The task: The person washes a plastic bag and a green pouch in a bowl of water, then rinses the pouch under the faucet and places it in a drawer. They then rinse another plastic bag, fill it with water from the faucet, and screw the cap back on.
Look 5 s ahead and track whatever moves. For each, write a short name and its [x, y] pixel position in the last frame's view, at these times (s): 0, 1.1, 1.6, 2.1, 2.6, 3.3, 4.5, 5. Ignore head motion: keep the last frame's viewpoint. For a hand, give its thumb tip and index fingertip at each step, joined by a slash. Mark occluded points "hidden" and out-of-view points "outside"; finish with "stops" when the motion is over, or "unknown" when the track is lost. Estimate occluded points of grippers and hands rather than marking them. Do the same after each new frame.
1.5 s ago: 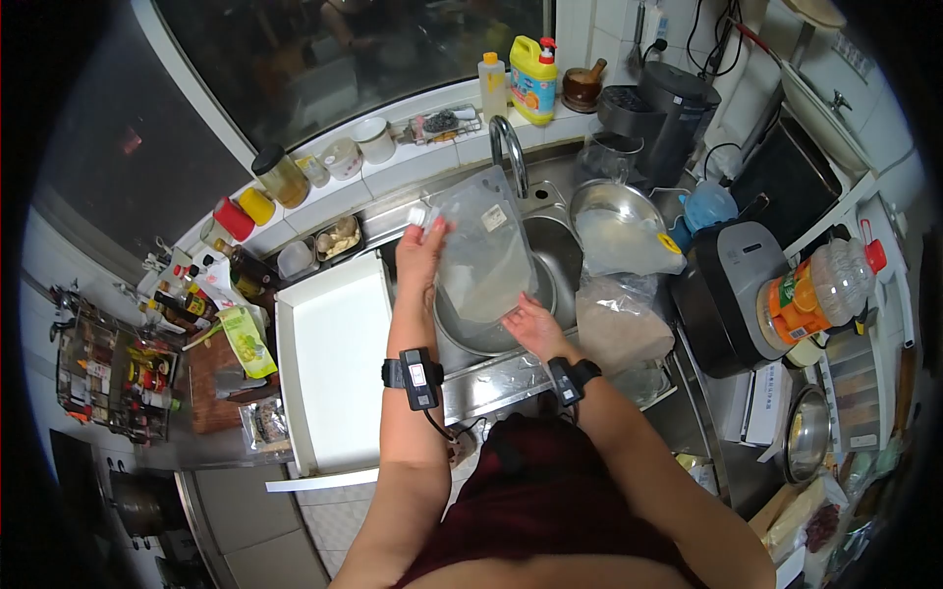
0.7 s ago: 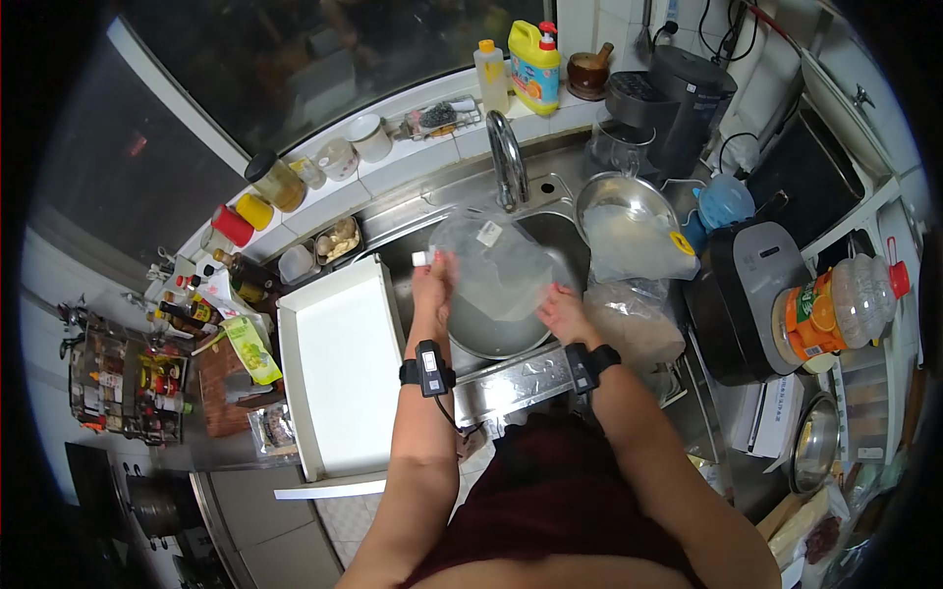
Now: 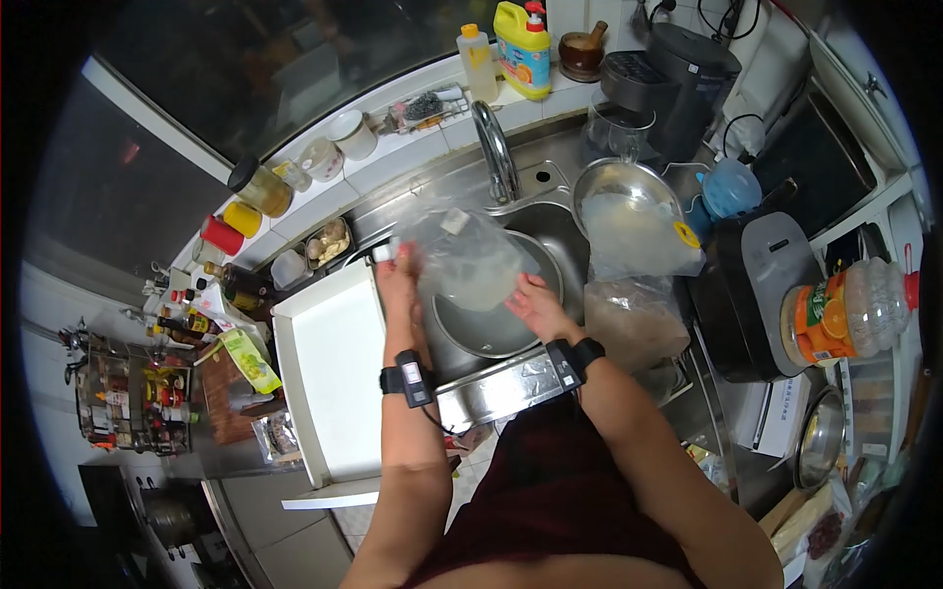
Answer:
clear plastic spout bag with white label: [463, 258] [492, 273] [512, 277] [523, 280] [525, 281] [532, 283] [508, 259] [512, 270]
small white screw cap: [383, 253] [410, 276] [434, 281] [454, 286] [463, 291] [494, 297] hidden hidden
left hand: [404, 243]/[406, 242] [426, 262]/[432, 262] [433, 280]/[447, 275] [442, 283]/[459, 280] [445, 287]/[461, 283] [486, 295]/[490, 291] [478, 283]/[473, 281] [484, 266]/[494, 269]
right hand: [521, 277]/[521, 276] [556, 279]/[554, 283] [576, 277]/[572, 283] [583, 284]/[581, 286] [583, 284]/[582, 286] [551, 287]/[553, 290] [538, 257]/[540, 259] [546, 267]/[548, 270]

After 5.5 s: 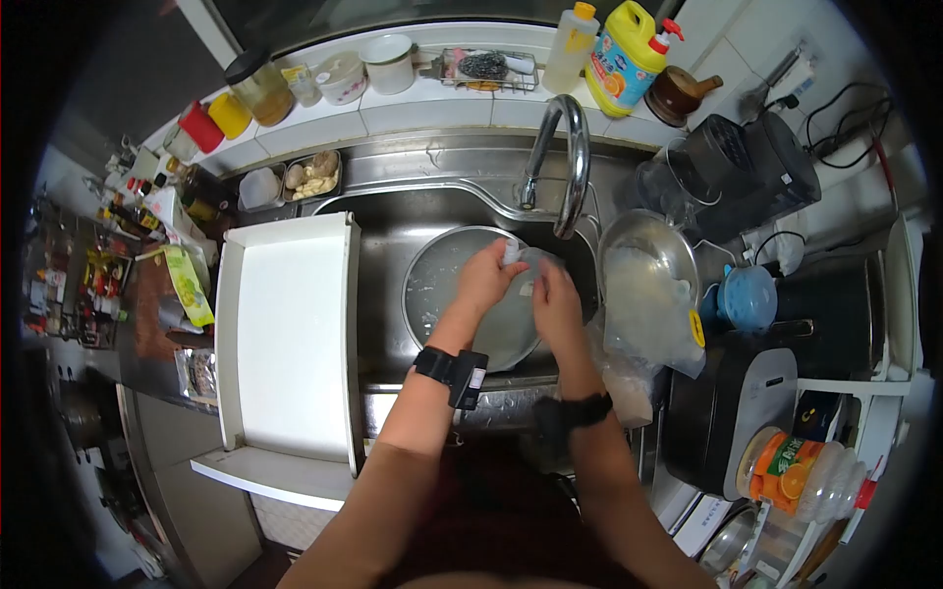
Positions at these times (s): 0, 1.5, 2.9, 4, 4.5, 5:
clear plastic spout bag with white label: [528, 294] [543, 300] [548, 299] stops
left hand: [523, 267]/[512, 256] [542, 279]/[537, 261] [550, 278]/[544, 261] stops
right hand: [541, 276]/[542, 264] [599, 208]/[546, 197] [616, 241]/[563, 231] [616, 238]/[564, 230] [619, 231]/[566, 227] [581, 209]/[561, 216]

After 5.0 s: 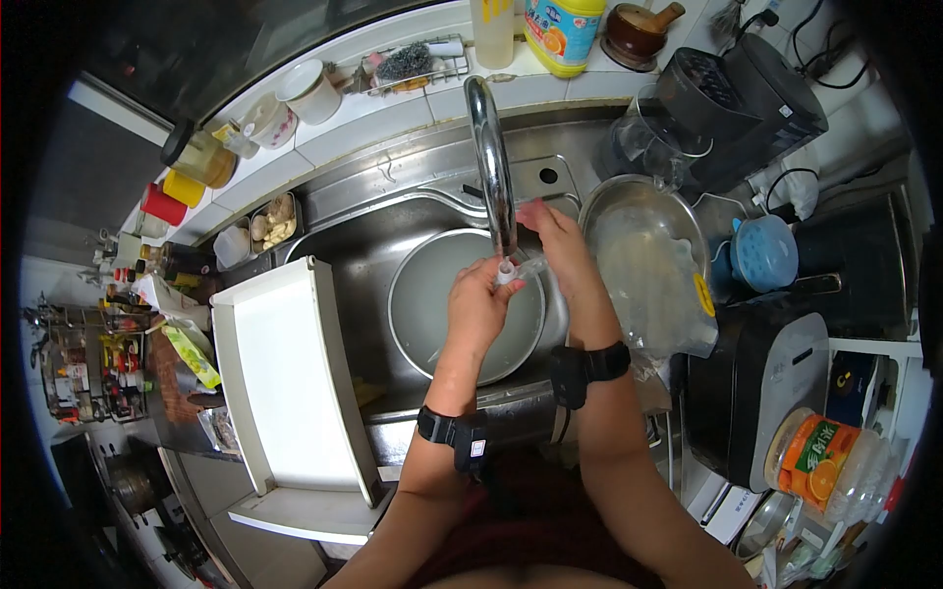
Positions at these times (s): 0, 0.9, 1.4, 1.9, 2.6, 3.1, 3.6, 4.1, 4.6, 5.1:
clear plastic spout bag with white label: [523, 306] [517, 304] [511, 305] [476, 346] [448, 432] [447, 437] [446, 437] [448, 425] [446, 419] [438, 403]
small white screw cap: hidden hidden hidden hidden [356, 374] [400, 380] [405, 378] [410, 369] [405, 382] [455, 332]
left hand: [521, 284]/[512, 267] [518, 280]/[513, 264] [498, 285]/[488, 271] [445, 323]/[432, 303] [363, 375]/[360, 350] [394, 375]/[400, 360] [406, 381]/[388, 333] [409, 378]/[390, 334] [407, 392]/[406, 352] [375, 322]/[367, 299]
right hand: [538, 201]/[522, 210] [485, 208]/[463, 177] [527, 219]/[523, 198] [516, 313]/[561, 276] [455, 397]/[458, 392] [445, 423]/[453, 418] [442, 418]/[452, 415] [451, 404]/[459, 399] [459, 377]/[464, 372] [470, 370]/[466, 364]

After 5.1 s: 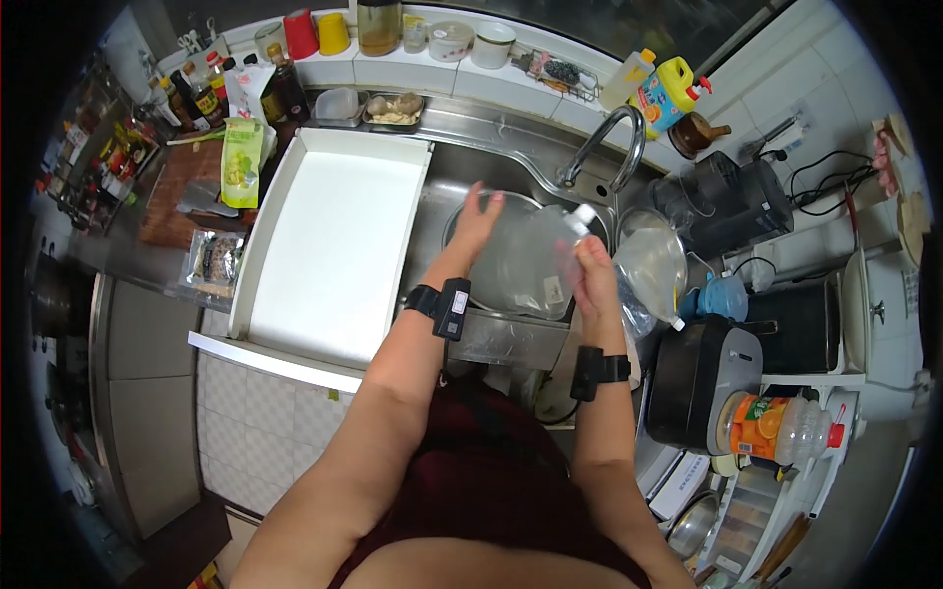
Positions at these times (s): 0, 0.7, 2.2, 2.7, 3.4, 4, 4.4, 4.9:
clear plastic spout bag with white label: [536, 265] [533, 239] [534, 236] [524, 246] [541, 253] [522, 244] [530, 245] [528, 237]
small white screw cap: [585, 214] [560, 274] [564, 258] [577, 264] [606, 231] [565, 258] [596, 235] [592, 237]
left hand: [501, 198]/[482, 189] [535, 177]/[522, 171] [530, 201]/[526, 186] [492, 208]/[484, 206] [489, 229]/[486, 237] [505, 206]/[499, 214] [473, 220]/[473, 228] [479, 207]/[478, 215]
right hand: [580, 242]/[577, 239] [558, 276]/[550, 278] [556, 267]/[548, 267] [566, 265]/[556, 263] [593, 244]/[586, 242] [552, 264]/[544, 260] [585, 244]/[578, 241] [580, 245]/[574, 240]

